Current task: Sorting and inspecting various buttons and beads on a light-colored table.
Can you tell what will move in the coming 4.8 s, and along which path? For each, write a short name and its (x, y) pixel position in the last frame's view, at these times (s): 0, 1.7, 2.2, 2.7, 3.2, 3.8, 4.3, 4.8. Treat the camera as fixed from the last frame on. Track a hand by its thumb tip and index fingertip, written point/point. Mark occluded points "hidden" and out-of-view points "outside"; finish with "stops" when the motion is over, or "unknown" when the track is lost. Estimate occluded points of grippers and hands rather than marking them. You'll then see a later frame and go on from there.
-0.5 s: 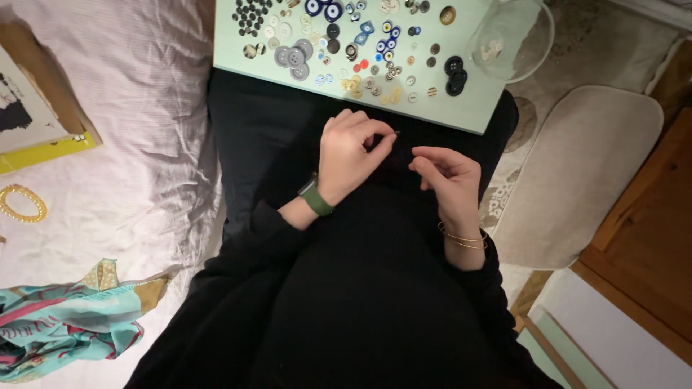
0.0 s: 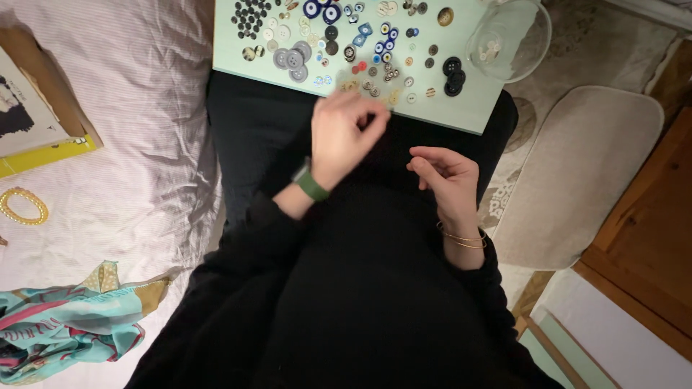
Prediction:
small dark round button: (390, 111) (442, 20) stops
tiny silvery button: hidden hidden hidden hidden (398, 155) (412, 224) (420, 224) hidden
left hand: (385, 113)/(380, 116) (366, 158)/(358, 155) (353, 148)/(345, 145) (348, 151)/(341, 149) (388, 175)/(394, 143) (401, 228)/(411, 204) (411, 226)/(418, 212) (516, 32)/(511, 30)

